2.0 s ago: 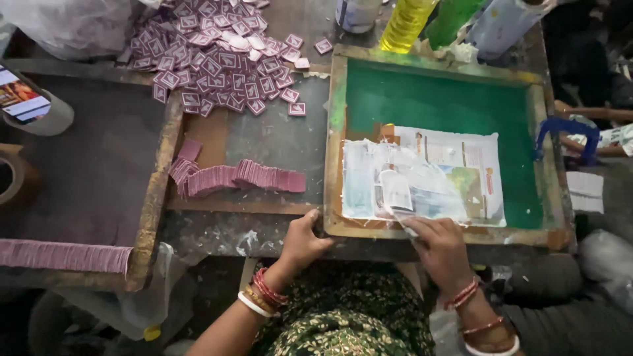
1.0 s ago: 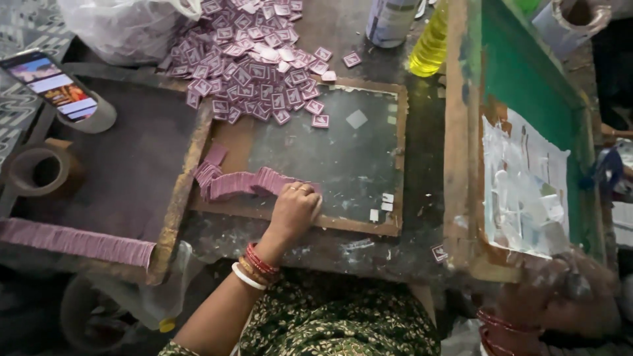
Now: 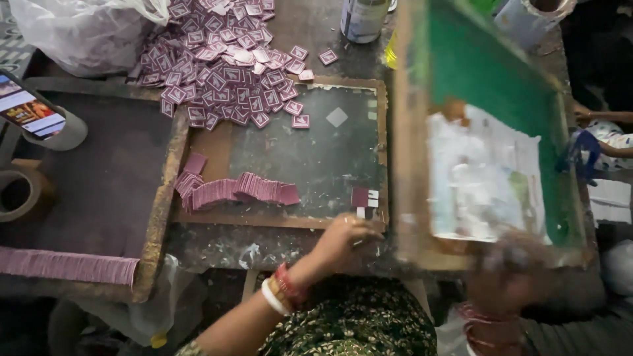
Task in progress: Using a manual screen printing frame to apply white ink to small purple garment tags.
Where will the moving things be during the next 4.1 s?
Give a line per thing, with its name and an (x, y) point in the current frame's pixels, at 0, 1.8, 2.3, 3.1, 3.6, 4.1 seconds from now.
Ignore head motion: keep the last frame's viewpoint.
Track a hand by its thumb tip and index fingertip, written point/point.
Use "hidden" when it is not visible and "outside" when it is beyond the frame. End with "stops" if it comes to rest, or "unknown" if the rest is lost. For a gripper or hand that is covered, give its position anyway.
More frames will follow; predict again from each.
wooden printing frame with green screen: (485, 133) hidden hidden (530, 145) (447, 160) (445, 162)
small ink-covered squeegee: (500, 242) hidden hidden (604, 237) (381, 225) (361, 217)
small purple garment tag: hidden hidden (294, 192) (359, 200) hidden hidden
left hand: (364, 246)/(370, 238) (305, 133)/(306, 132) (303, 205)/(298, 205) (360, 214)/(365, 208) (346, 254)/(330, 237) (330, 256)/(318, 242)

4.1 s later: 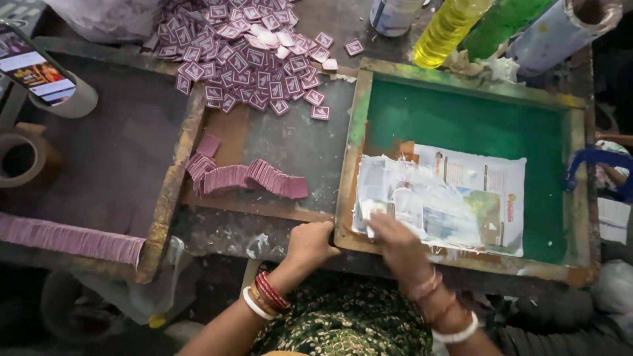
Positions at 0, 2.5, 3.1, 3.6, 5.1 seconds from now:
wooden printing frame with green screen: (467, 168) (551, 127) (545, 130) (551, 148) (466, 164)
small ink-covered squeegee: (376, 216) (611, 235) (603, 237) (616, 242) (378, 198)
small purple garment tag: hidden hidden (301, 180) (376, 192) hidden
left hand: (339, 251)/(327, 236) (365, 205)/(391, 175) (309, 189)/(305, 185) (375, 205)/(380, 197) (344, 248)/(328, 237)
right hand: (380, 234)/(368, 218) (605, 288)/(608, 279) (588, 269)/(586, 273) (615, 279)/outside (380, 211)/(371, 198)

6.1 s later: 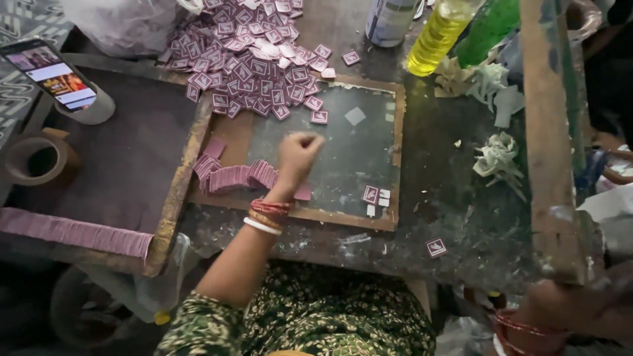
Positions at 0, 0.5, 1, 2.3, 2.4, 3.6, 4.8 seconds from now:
wooden printing frame with green screen: (556, 138) (561, 139) (564, 139) (557, 149) (559, 150) (465, 167) (540, 133)
small ink-covered squeegee: hidden hidden hidden (631, 238) (632, 236) (372, 178) (596, 232)
left hand: (323, 139)/(323, 138) (355, 156)/(348, 151) (281, 180)/(264, 156) (373, 206)/(382, 201) (374, 205)/(383, 200) (343, 250)/(328, 237) (322, 195)/(316, 183)

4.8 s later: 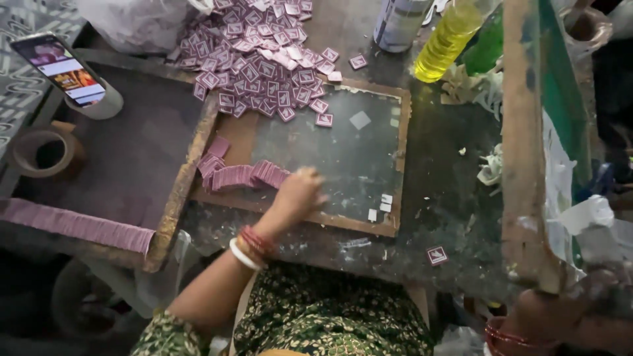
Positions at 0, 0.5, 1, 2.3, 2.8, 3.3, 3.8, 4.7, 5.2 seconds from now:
wooden printing frame with green screen: (542, 143) (536, 148) (539, 147) (502, 154) (537, 147) (534, 146) (535, 147) (462, 176) (511, 147)
small ink-covered squeegee: (596, 243) (586, 242) (582, 241) (504, 239) (589, 241) (585, 243) (585, 243) (372, 201) (511, 240)
small purple garment tag: (318, 180) (367, 192) (377, 198) (373, 200) (309, 107) hidden hidden hidden hidden
small purple garment tag: hidden hidden hidden hidden hidden (337, 201) (374, 200) stops
left hand: (324, 198)/(319, 186) (365, 209)/(371, 201) (374, 213)/(382, 207) (379, 234)/(388, 223) (316, 133)/(317, 137) (341, 202)/(337, 203) (372, 218)/(376, 212) (342, 251)/(329, 236) (378, 221)/(381, 211)
right hand: (618, 290)/outside (595, 270)/(601, 264) (591, 272)/(604, 266) (469, 255)/(478, 243) (580, 285)/(588, 278) (579, 285)/(596, 274) (594, 274)/(603, 269) (380, 212)/(371, 198) (486, 245)/(499, 235)

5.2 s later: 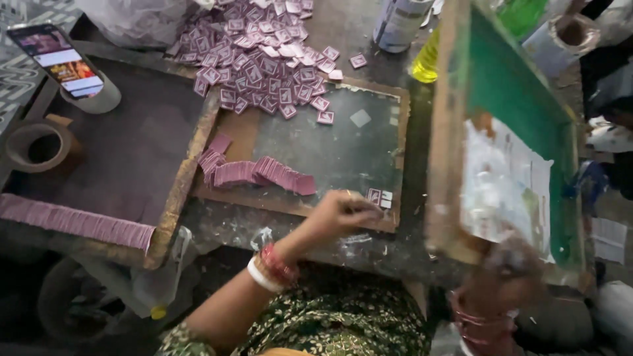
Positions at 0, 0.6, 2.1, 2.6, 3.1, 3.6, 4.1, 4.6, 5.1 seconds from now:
wooden printing frame with green screen: (504, 148) (519, 144) (535, 142) (455, 180) (456, 174) (531, 142) (527, 146) (545, 141) (538, 146)
small ink-covered squeegee: (506, 237) (540, 245) (560, 244) (383, 184) (388, 236) (582, 239) (572, 246) (593, 248) (586, 247)
small purple garment tag: (374, 197) (296, 144) hidden hidden hidden hidden hidden hidden hidden
small purple garment tag: hidden hidden (371, 201) (370, 201) (368, 201) (366, 201) (363, 198) (292, 118) hidden
left hand: (376, 220)/(379, 211) (311, 145)/(304, 139) (370, 227)/(373, 221) (338, 254)/(324, 243) (348, 263)/(337, 249) (361, 188)/(358, 186) (366, 204)/(366, 175) (312, 149)/(299, 115) (333, 216)/(337, 210)
right hand: (483, 243)/(495, 233) (541, 258)/(550, 249) (562, 262)/(575, 253) (381, 188)/(377, 176) (392, 246)/(391, 235) (557, 282)/(576, 284) (577, 277)/(606, 284) (586, 281)/(597, 277) (576, 289)/(613, 283)

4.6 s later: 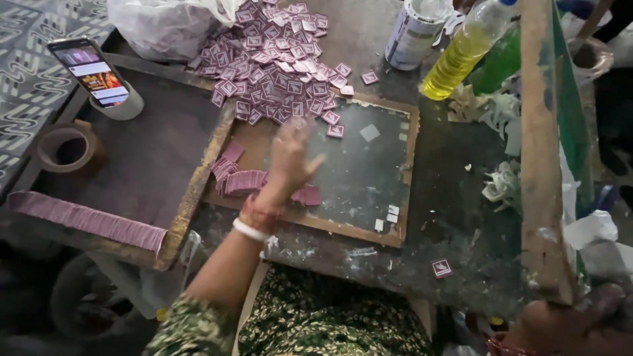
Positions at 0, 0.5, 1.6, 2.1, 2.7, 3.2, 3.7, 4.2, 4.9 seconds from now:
wooden printing frame with green screen: (554, 153) (547, 158) (462, 187) (464, 188) (543, 158) (546, 159) (540, 158) (473, 175) (463, 188)
small ink-covered squeegee: (601, 261) (594, 260) (392, 202) (391, 238) (599, 252) (602, 260) (589, 258) (435, 243) (388, 197)
small purple garment tag: hidden (341, 211) hidden hidden (368, 165) hidden hidden hidden hidden
small purple garment tag: hidden hidden hidden hidden hidden (321, 193) (377, 210) hidden hidden
left hand: (323, 155)/(311, 121) (342, 221)/(346, 216) (347, 258)/(333, 247) (356, 266)/(338, 256) (357, 163)/(353, 162) (322, 199)/(319, 198) (375, 226)/(381, 219) (367, 236)/(364, 241) (349, 261)/(339, 242)
right hand: (593, 294)/(605, 290) (583, 301)/(621, 296) (390, 204)/(390, 192) (389, 257)/(387, 241) (596, 296)/(614, 299) (585, 288)/(597, 290) (600, 291)/(607, 289) (436, 250)/(443, 235) (387, 199)/(380, 188)

